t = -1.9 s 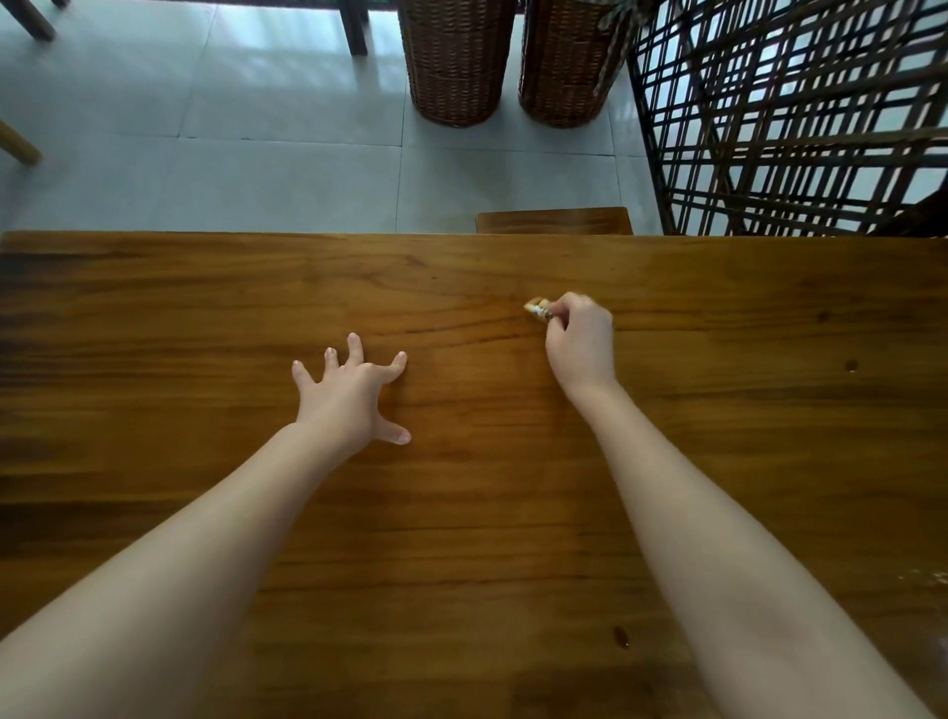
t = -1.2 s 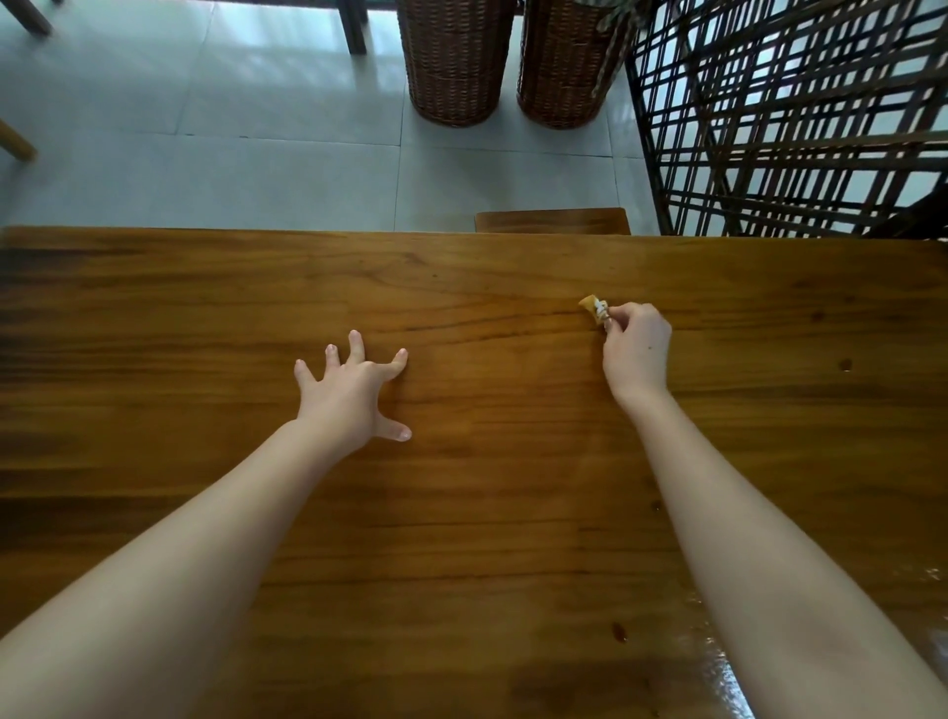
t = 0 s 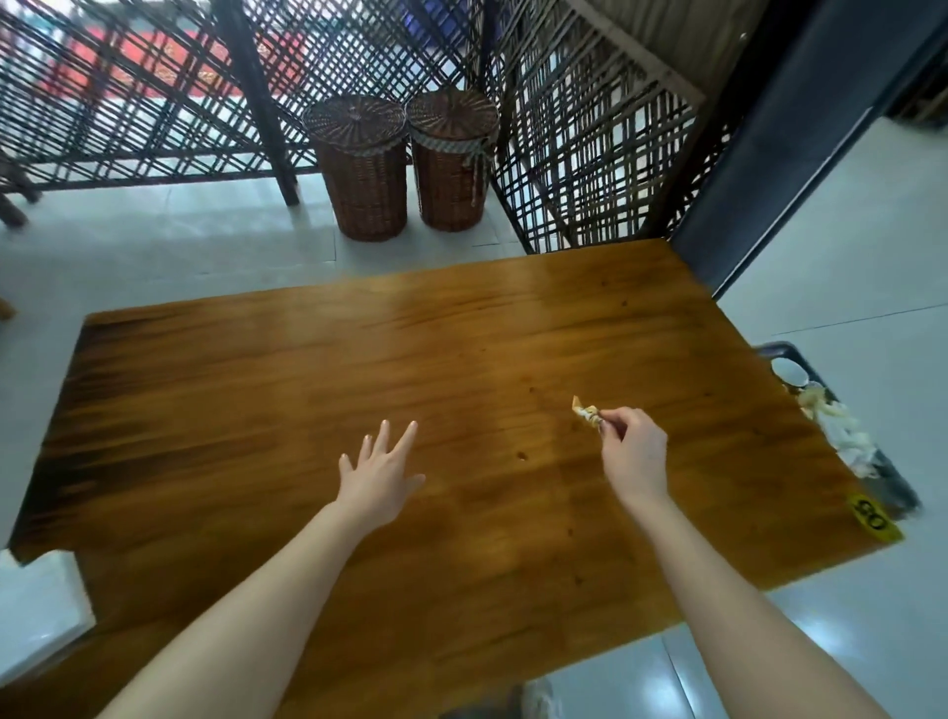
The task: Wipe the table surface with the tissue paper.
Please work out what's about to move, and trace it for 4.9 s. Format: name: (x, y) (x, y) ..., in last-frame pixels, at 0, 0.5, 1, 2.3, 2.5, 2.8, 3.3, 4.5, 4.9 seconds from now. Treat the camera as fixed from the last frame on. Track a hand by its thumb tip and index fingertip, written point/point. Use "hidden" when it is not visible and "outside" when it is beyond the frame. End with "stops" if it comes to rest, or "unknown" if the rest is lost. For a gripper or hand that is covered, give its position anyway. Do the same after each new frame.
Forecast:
stained crumpled tissue: (587, 412) (817, 459) outside (903, 368) (889, 361) hidden hidden hidden hidden
left hand: (421, 471)/(413, 417) (617, 464)/(611, 411) (810, 459)/(797, 410) (825, 367)/(792, 337) (821, 372)/(784, 343) (787, 414)/(746, 385) (657, 636)/(594, 609) outside outside
right hand: (607, 420)/(601, 411) (845, 470)/(834, 459) outside (916, 373)/(901, 372) (892, 359)/(873, 356) (846, 367)/(823, 357) (728, 493)/(697, 466) (199, 604)/(162, 583) (73, 608)/(48, 580)

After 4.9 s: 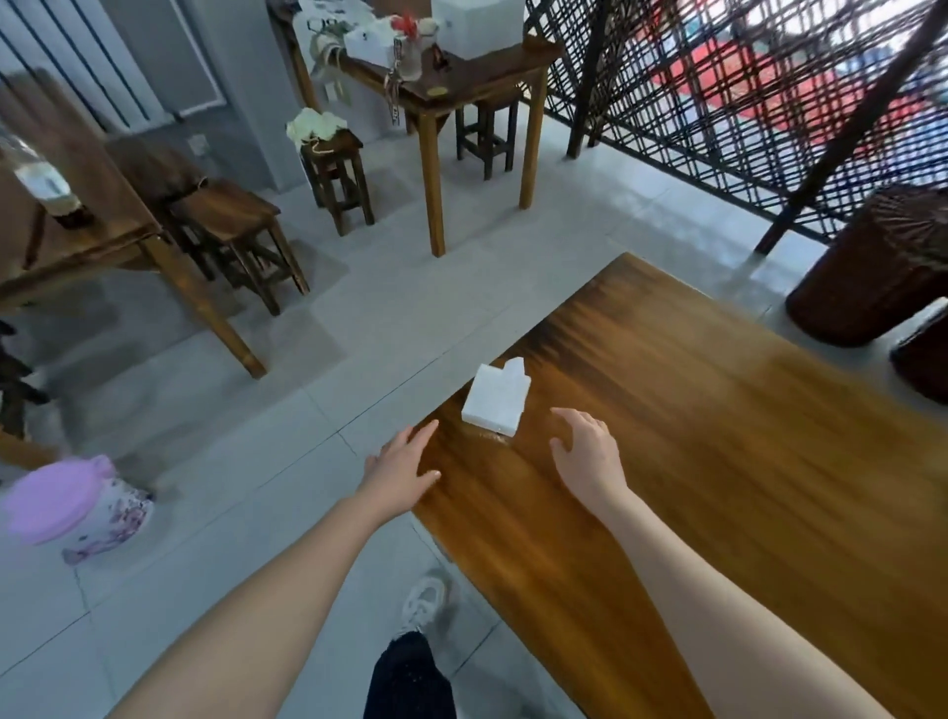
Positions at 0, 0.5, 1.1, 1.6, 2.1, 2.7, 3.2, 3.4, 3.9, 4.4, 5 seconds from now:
white tissue sheet: (514, 368) (514, 368) (511, 374) (524, 359) (584, 431) (690, 608) outside outside outside outside outside
left hand: (440, 468)/(433, 416) (461, 415)/(472, 359) (477, 422)/(492, 366) (480, 420)/(492, 368) (496, 429)/(512, 367) (578, 521)/(604, 454) (646, 605)/(679, 531) (666, 620)/(707, 544) (670, 612)/(714, 549) (700, 636)/(733, 564) outside/(756, 641)
right hand: (556, 434)/(555, 404) (510, 398)/(519, 373) (513, 383)/(518, 370) (545, 363)/(545, 348) (632, 434)/(629, 415) (777, 646)/(774, 620) outside outside outside outside/(791, 716) outside

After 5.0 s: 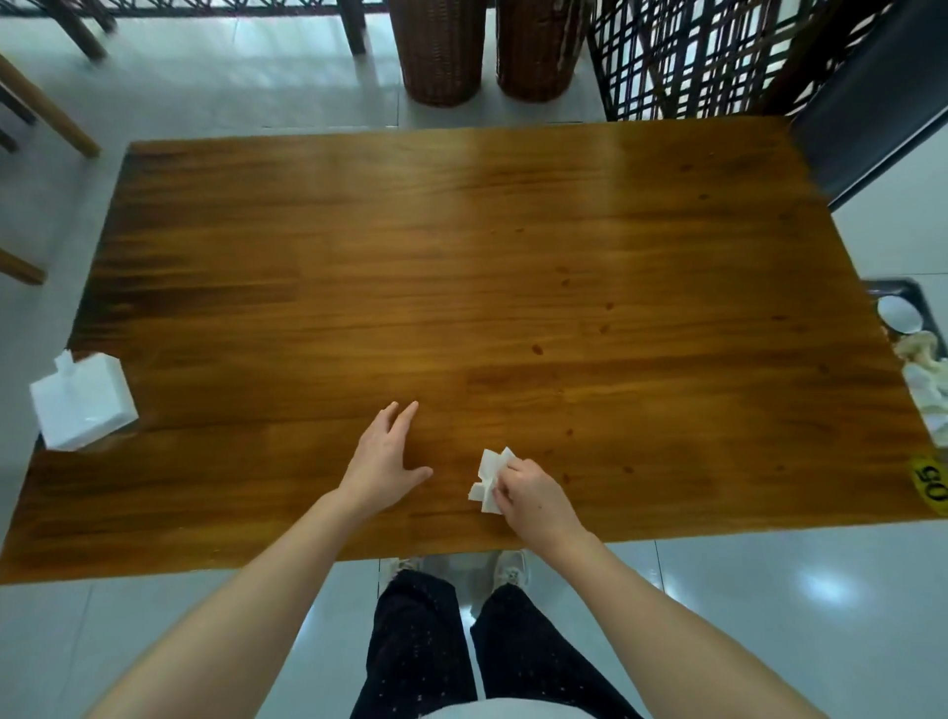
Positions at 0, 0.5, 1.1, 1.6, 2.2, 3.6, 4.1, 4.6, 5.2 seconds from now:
white tissue sheet: (493, 479) (569, 469) (552, 465) (604, 421) (553, 407) (614, 294) (560, 275) (540, 281) (515, 226)
left hand: (432, 467)/(412, 398) (461, 489)/(443, 417) (451, 499)/(431, 426) (442, 504)/(422, 432) (441, 470)/(421, 401) (462, 344)/(452, 279) (472, 313)/(457, 251) (468, 284)/(450, 219) (470, 278)/(455, 206)
right hand: (495, 480)/(499, 491) (576, 484)/(572, 487) (550, 471)/(546, 481) (609, 424)/(604, 421) (557, 411)/(547, 418) (617, 295)/(612, 296) (563, 274)/(555, 277) (539, 287)/(533, 286) (518, 223)/(515, 221)

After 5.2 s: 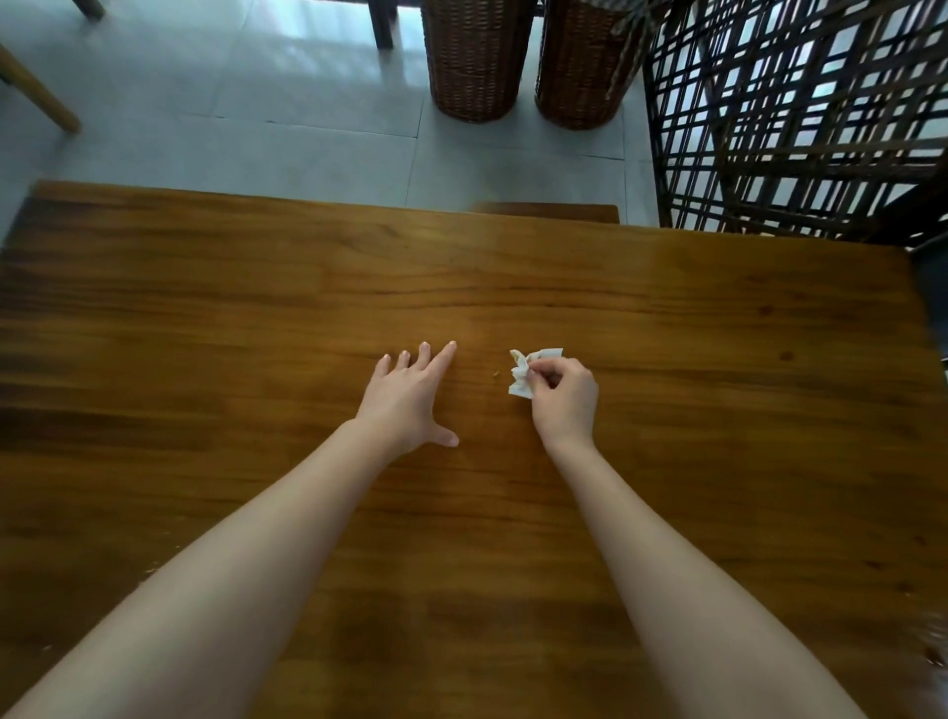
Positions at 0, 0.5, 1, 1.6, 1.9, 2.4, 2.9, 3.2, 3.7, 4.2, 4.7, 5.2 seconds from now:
white tissue sheet: (529, 369) (501, 359) (547, 331) (517, 291) (477, 286) (568, 280) (491, 330) (619, 344) (540, 436) (588, 503) (578, 573) outside
left hand: (458, 437)/(451, 334) (460, 439)/(442, 329) (460, 436)/(440, 330) (421, 390)/(393, 312) (404, 403)/(380, 306) (402, 406)/(393, 321) (404, 407)/(394, 321) (402, 408)/(393, 322) (403, 416)/(404, 342) (408, 480)/(412, 415) (429, 528)/(430, 463) (565, 656)/(550, 578)
right hand: (534, 367)/(529, 361) (496, 367)/(494, 360) (550, 351)/(540, 322) (522, 295)/(514, 291) (489, 284)/(479, 283) (570, 286)/(565, 281) (499, 338)/(489, 332) (625, 355)/(624, 342) (544, 447)/(530, 441) (603, 516)/(586, 506) (585, 571)/(580, 567) outside

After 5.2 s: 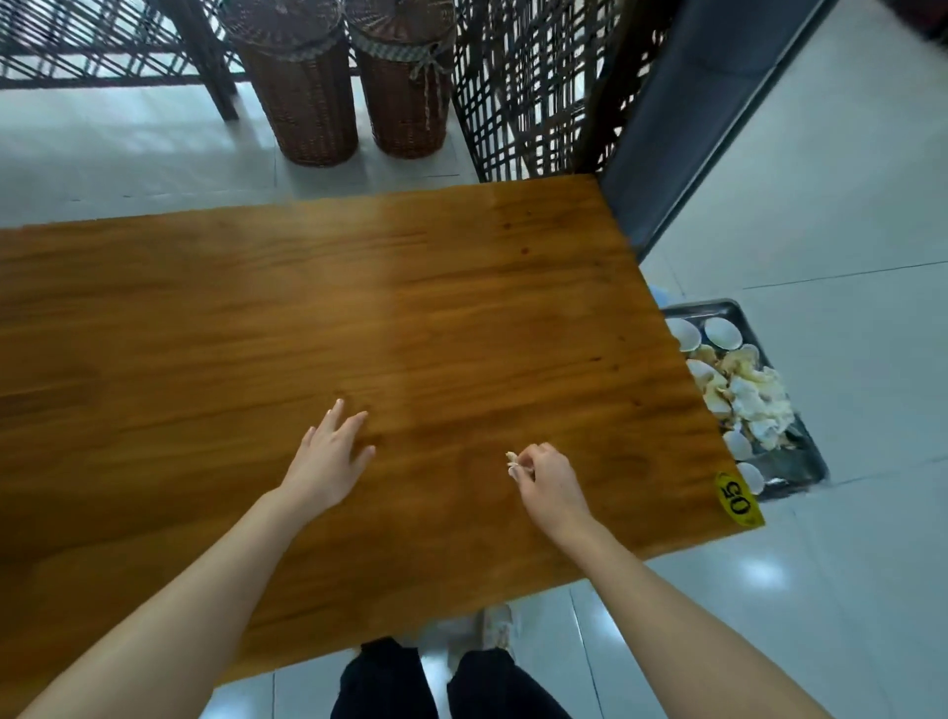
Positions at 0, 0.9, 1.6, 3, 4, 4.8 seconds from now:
white tissue sheet: (514, 465) (534, 538) (480, 551) (680, 440) (633, 427) (623, 395)
left hand: (374, 443)/(363, 407) (444, 525)/(426, 485) (400, 562)/(383, 517) (493, 482)/(472, 447) (521, 427)/(498, 388) (507, 395)/(489, 358)
right hand: (515, 462)/(514, 468) (536, 536)/(531, 544) (484, 548)/(479, 549) (684, 436)/(681, 439) (641, 432)/(628, 425) (632, 395)/(623, 392)

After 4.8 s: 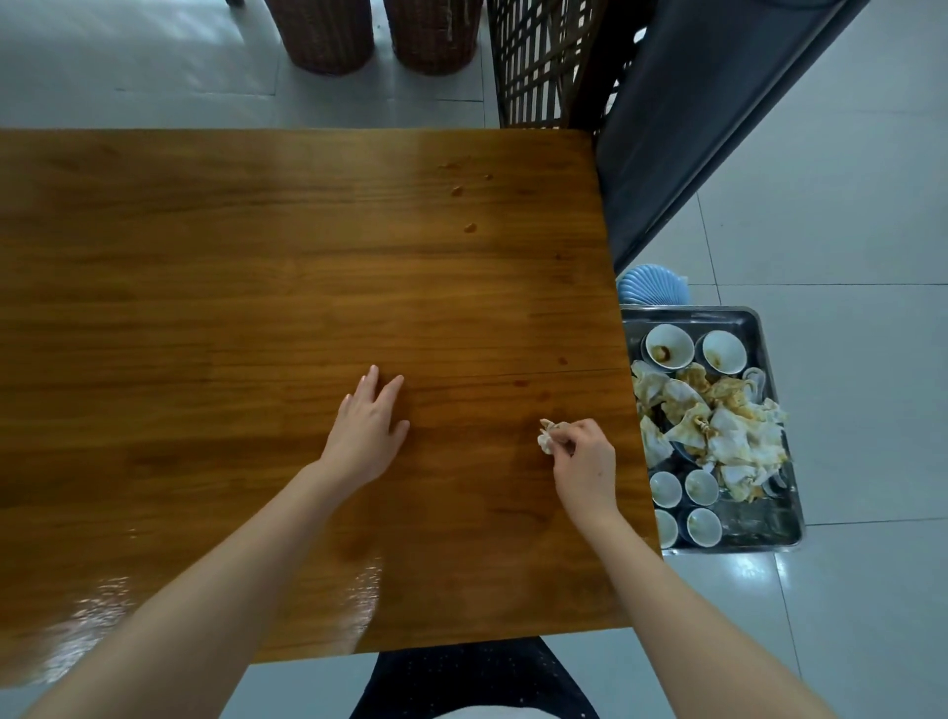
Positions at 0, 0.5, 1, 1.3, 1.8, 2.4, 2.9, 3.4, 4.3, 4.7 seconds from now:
white tissue sheet: (547, 436) (522, 410) (513, 374) (552, 377) (553, 359) (561, 244) (448, 277) (464, 240) (457, 219) (470, 186)
left hand: (405, 415)/(394, 367) (406, 387)/(397, 336) (415, 371)/(405, 309) (419, 350)/(410, 286) (418, 332)/(402, 249) (411, 293)/(405, 218) stops
right hand: (556, 439)/(548, 433) (527, 413)/(520, 411) (519, 376)/(515, 370) (556, 380)/(555, 375) (556, 362)/(557, 356) (564, 239)/(569, 238) (453, 278)/(449, 271) (471, 240)/(466, 235) (464, 219)/(458, 215) (478, 184)/(474, 181)

